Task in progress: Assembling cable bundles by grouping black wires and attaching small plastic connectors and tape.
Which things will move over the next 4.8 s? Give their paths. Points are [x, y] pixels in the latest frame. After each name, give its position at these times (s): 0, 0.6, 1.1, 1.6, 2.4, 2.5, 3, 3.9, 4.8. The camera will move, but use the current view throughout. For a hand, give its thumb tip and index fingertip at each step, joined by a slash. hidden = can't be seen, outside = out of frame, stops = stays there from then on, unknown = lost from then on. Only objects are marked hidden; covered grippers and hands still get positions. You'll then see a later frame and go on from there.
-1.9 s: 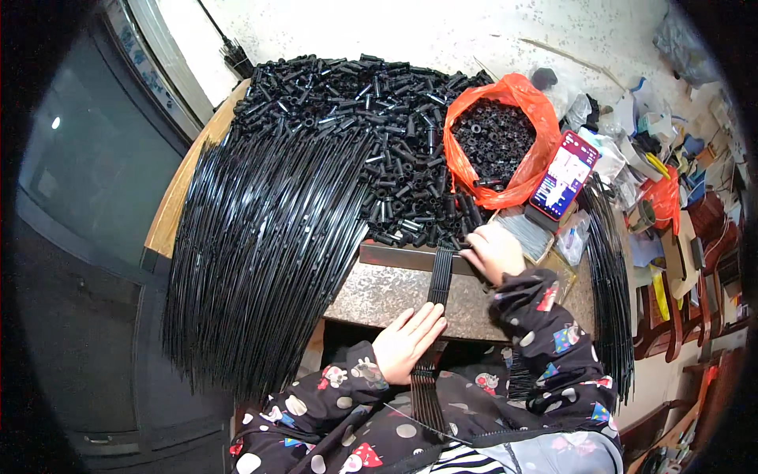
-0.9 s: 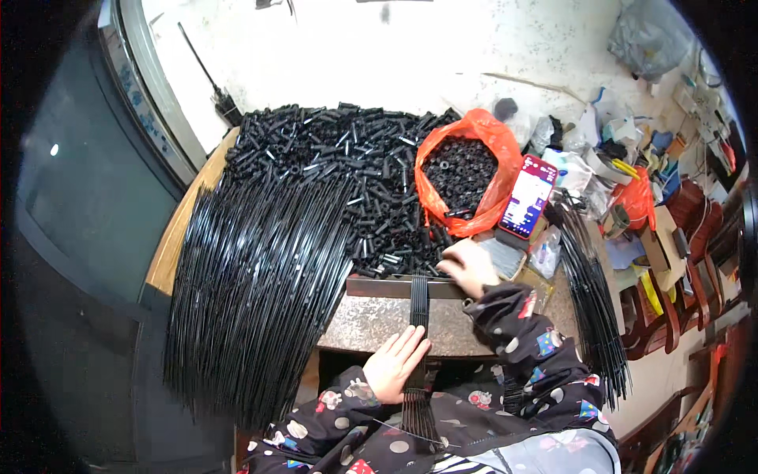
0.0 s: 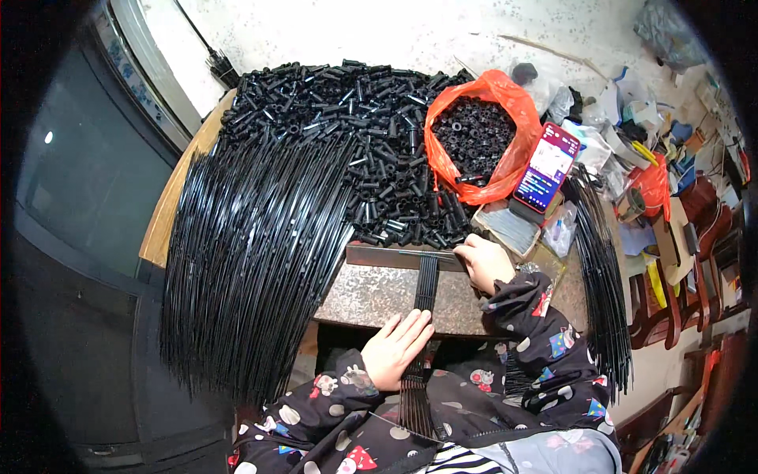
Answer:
bundle of thin black rods: [418, 348] [420, 351] [426, 350] [424, 352] [411, 278] [402, 276] [452, 322] [425, 376] [425, 374]
left hand: [428, 387]/[437, 338] [426, 386]/[437, 341] [434, 386]/[444, 337] [435, 376]/[445, 328] [369, 256]/[392, 271] [382, 273]/[411, 280] [472, 306]/[460, 256] [393, 175]/[393, 175] [392, 216]/[377, 212]
right hand: [473, 271]/[466, 263] [462, 265]/[460, 260] [464, 267]/[460, 258] [453, 399]/[426, 381] [460, 284]/[430, 290] [520, 255]/[494, 250] [479, 296]/[463, 289] [449, 323]/[437, 321] [456, 312]/[447, 310]

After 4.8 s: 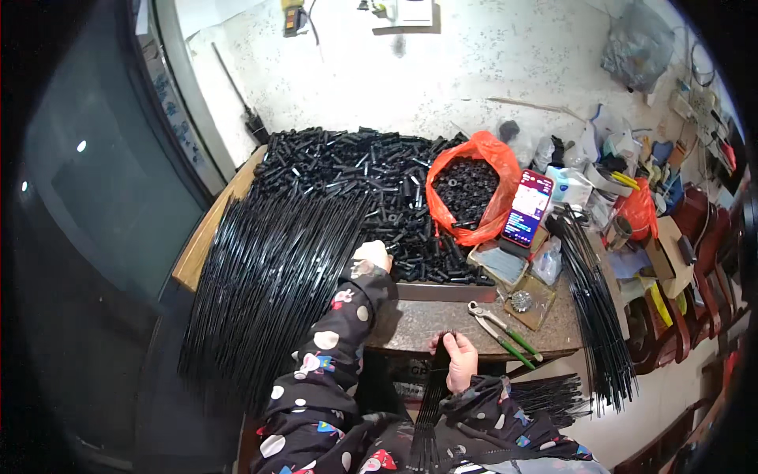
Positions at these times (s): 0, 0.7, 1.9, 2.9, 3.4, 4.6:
bundle of thin black rods: [430, 403] [426, 415] [428, 417] [425, 426] stops
black plastic tube connector: hidden hidden [394, 318] [428, 342] stops
black plastic tube connector: hidden [365, 243] [388, 324] [388, 346] stops
left hand: [400, 266]/[388, 263] [388, 255]/[379, 255] [415, 332]/[412, 333] [425, 363]/[434, 352] stops
right hand: [457, 345]/[450, 345] [456, 352]/[455, 350] [457, 349]/[455, 347] [445, 366]/[453, 357] stops

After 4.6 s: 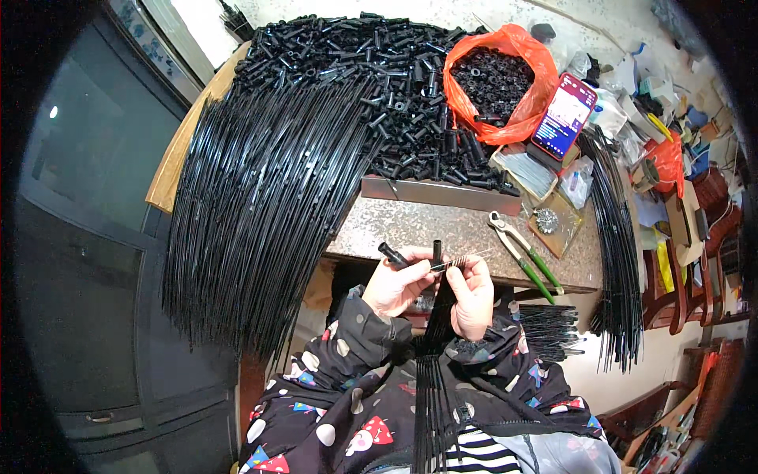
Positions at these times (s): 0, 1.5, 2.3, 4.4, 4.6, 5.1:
bundle of thin black rods: [430, 353] [426, 356] [430, 354] [432, 359] [438, 367] [438, 375]
thin metal wire: [457, 263] [421, 273] [436, 270] [468, 282] [472, 295] hidden
black plastic tube connector: [437, 251] [422, 264] [434, 263] [460, 284] hidden hidden
black plastic tube connector: [392, 255] [389, 267] [430, 226] [468, 259] [456, 314] [436, 344]
left hand: [435, 276]/[442, 264] [423, 294]/[426, 282] [444, 258]/[456, 247] [457, 305]/[465, 285] [445, 335]/[448, 325] [431, 349]/[434, 345]
right hand: [457, 281]/[465, 275] [441, 295]/[420, 289] [443, 290]/[437, 292] [473, 307]/[459, 297] [456, 344]/[444, 337] [443, 353]/[437, 346]

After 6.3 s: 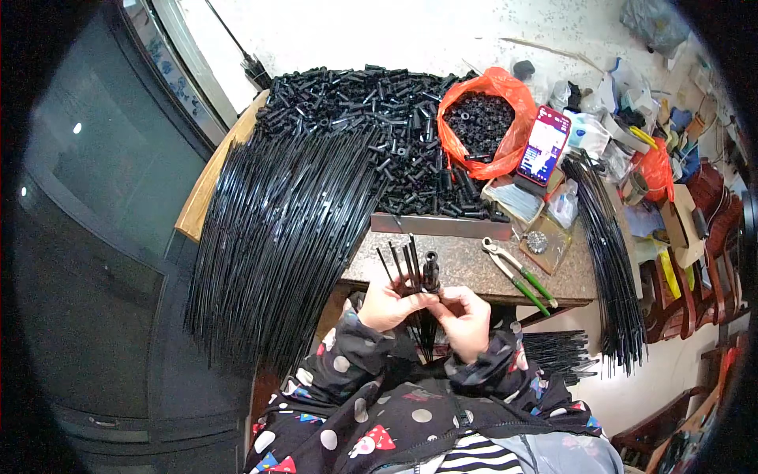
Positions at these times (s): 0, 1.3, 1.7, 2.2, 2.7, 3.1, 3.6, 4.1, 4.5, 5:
bundle of thin black rods: [420, 326] [421, 297] [398, 291] [394, 262] [408, 283] [392, 268] [414, 274] [408, 275] [407, 263] [399, 278]
black plastic tube connector: [431, 271] [419, 270] [397, 270] [398, 235] [416, 256] [399, 240] [426, 248] [416, 246] [421, 238] [401, 251]
green-handled pincers: [516, 274] [516, 274] [514, 266] [482, 297] [474, 340] [460, 326] [475, 332] [463, 329] [464, 321] [465, 319]
left hand: [438, 308]/[440, 288] [449, 304]/[453, 290] [442, 301]/[431, 294] [453, 324]/[417, 216] [457, 345]/[454, 239] [452, 303]/[439, 245] [461, 334]/[457, 264] [463, 334]/[460, 266] [469, 301]/[450, 275] [467, 291]/[451, 267]
right hand: [439, 316]/[446, 310] [444, 311]/[454, 304] [527, 312]/[530, 292] [515, 357]/[520, 341] [511, 362]/[486, 370] [490, 370]/[486, 356] [500, 399]/[488, 391] [484, 381]/[467, 377] [483, 375]/[460, 360] [473, 356]/[470, 342]

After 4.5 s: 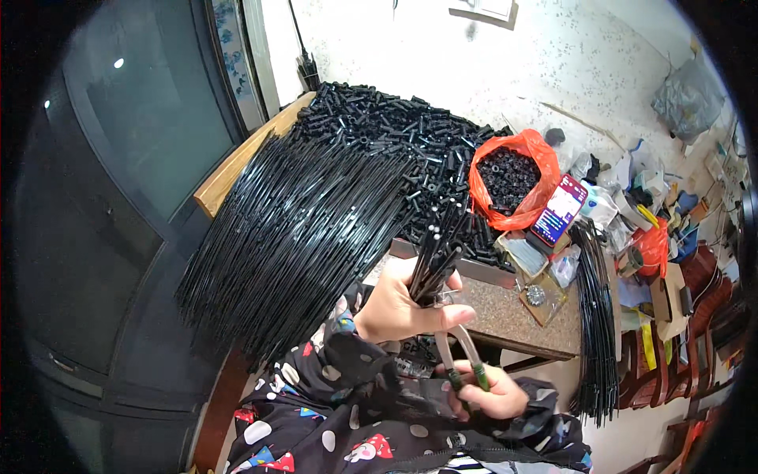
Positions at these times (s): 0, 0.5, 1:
bundle of thin black rods: [424, 290] [414, 302] [383, 293]
black plastic tube connector: [442, 270] [421, 278] [385, 274]
green-handled pincers: [459, 353] [460, 352] [495, 297]
left hand: [474, 335]/[461, 309] [473, 326]/[463, 302] [432, 313]/[418, 304]
right hand: [467, 406]/[448, 390] [460, 388]/[459, 375] [474, 355]/[473, 346]

